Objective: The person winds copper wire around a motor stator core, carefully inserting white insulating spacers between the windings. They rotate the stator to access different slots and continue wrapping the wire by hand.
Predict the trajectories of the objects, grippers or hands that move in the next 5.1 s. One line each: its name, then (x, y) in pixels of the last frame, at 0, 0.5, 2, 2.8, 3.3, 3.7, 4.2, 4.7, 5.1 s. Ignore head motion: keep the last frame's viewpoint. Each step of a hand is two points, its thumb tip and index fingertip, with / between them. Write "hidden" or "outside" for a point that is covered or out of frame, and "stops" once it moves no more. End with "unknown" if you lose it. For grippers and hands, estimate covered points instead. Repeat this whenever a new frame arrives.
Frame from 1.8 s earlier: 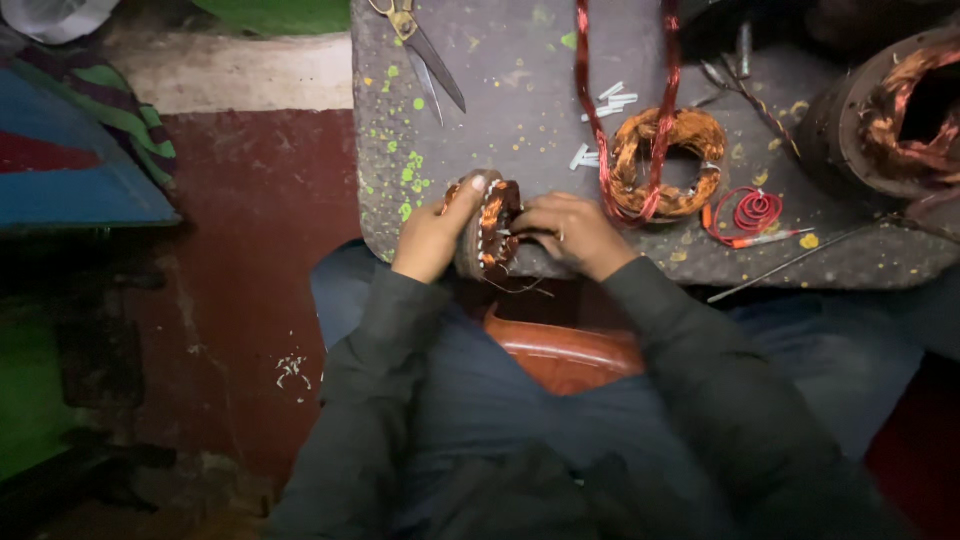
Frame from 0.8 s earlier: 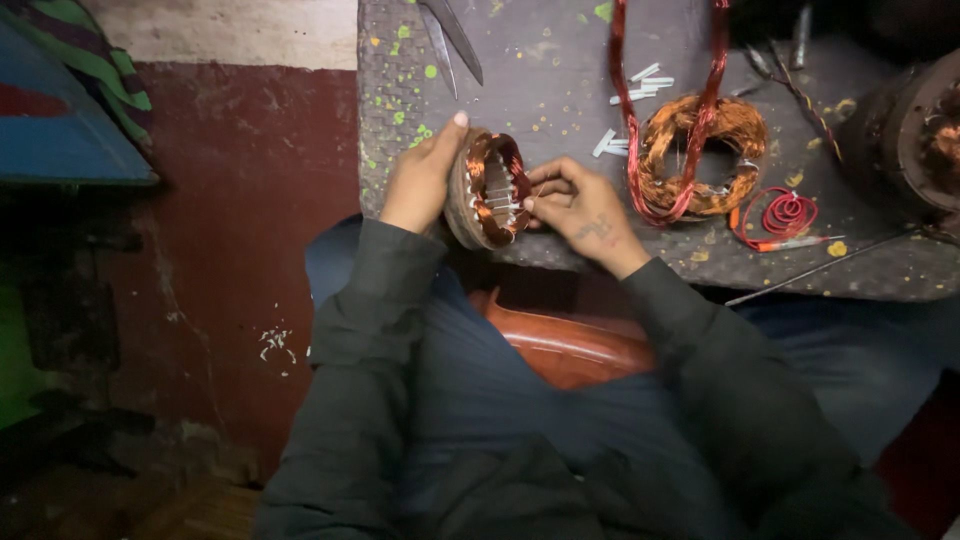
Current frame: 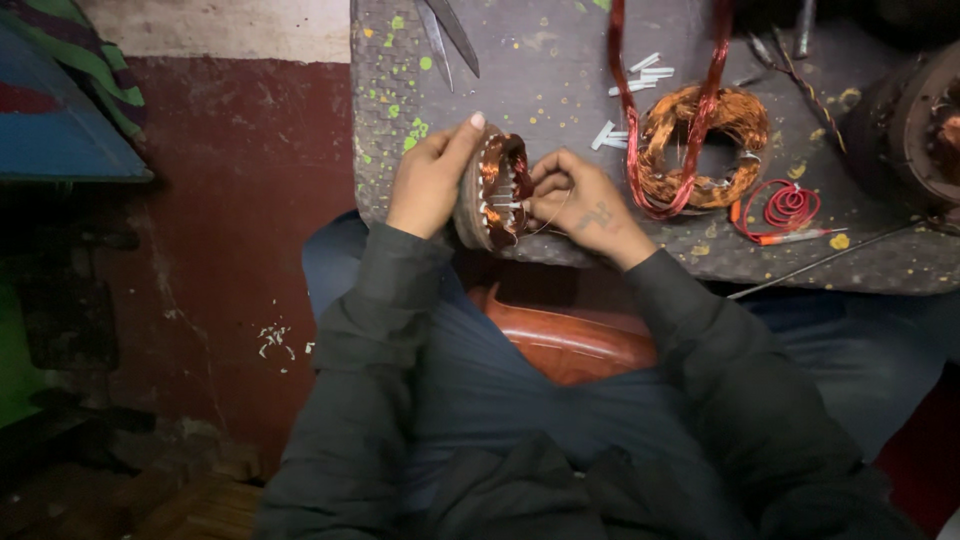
small stator core with copper windings and white insulation: (494, 191) (495, 206) (494, 190) (503, 178) (524, 183) (518, 178) (516, 173) (507, 179) (503, 182)
left hand: (474, 119)/(468, 130) (455, 151)/(445, 142) (474, 120)/(461, 120) (486, 97)/(449, 99) (523, 105)/(474, 90) (509, 95)/(471, 88) (485, 93)/(489, 105) (469, 119)/(474, 121) (463, 127)/(476, 127)
right hand: (533, 206)/(534, 181) (525, 215)/(533, 191) (521, 196)/(527, 187) (524, 207)/(527, 181) (534, 214)/(534, 183) (537, 184)/(544, 167) (536, 151)/(539, 154) (529, 175)/(548, 174) (531, 172)/(529, 173)

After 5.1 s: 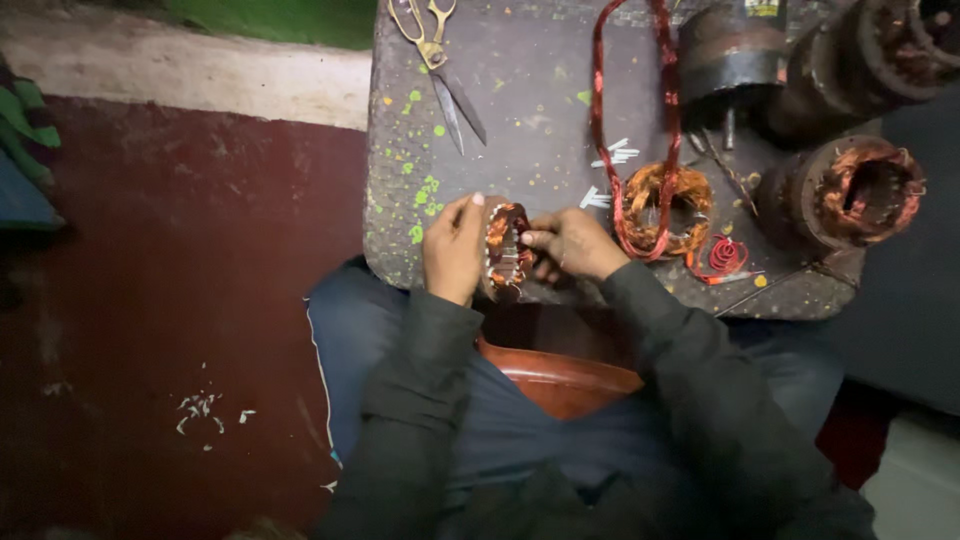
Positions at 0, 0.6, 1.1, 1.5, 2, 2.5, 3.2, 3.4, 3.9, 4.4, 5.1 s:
small stator core with copper windings and white insulation: (504, 247) (501, 245) (497, 248) (516, 247) (567, 260) (584, 262) (610, 249) (608, 257) (607, 260) (603, 262) (598, 260)
left hand: (476, 200)/(481, 200) (463, 196)/(472, 201) (451, 217)/(444, 212) (488, 256)/(465, 231) (538, 263)/(506, 235) (568, 275)/(535, 233) (568, 247)/(543, 211) (561, 239)/(549, 204) (562, 236)/(545, 208) (553, 244)/(530, 222) (559, 236)/(544, 212)
right hand: (527, 239)/(521, 239) (526, 226)/(529, 226) (535, 238)/(533, 219) (550, 234)/(545, 249) (651, 214)/(616, 227) (656, 247)/(634, 270) (711, 209)/(626, 216) (700, 223)/(615, 232) (684, 230)/(617, 240) (681, 236)/(619, 236) (666, 233)/(613, 230)

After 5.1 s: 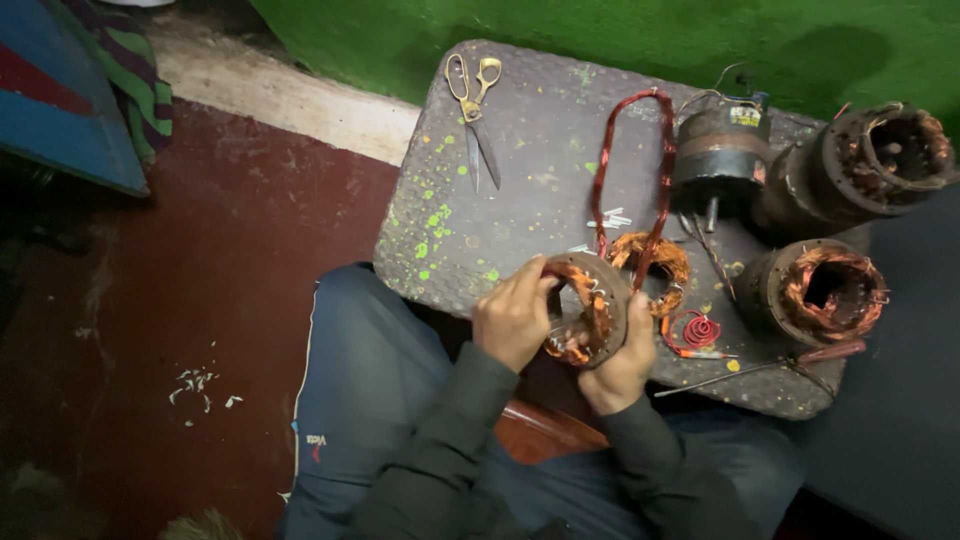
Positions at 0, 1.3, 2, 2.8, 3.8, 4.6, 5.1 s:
small stator core with copper windings and white insulation: (583, 309) (590, 311) (598, 331) (598, 324) (516, 321) (525, 311) (530, 313)
left hand: (551, 279)/(541, 256) (544, 312)/(538, 271) (560, 334)/(545, 280) (531, 341)/(530, 294) (498, 301)/(492, 278) (510, 265)/(507, 257) (515, 267)/(510, 261)
right hand: (649, 299)/(604, 288) (670, 296)/(612, 285) (682, 336)/(616, 311) (695, 307)/(610, 301) (491, 376)/(515, 342) (547, 301)/(544, 288) (548, 307)/(543, 292)

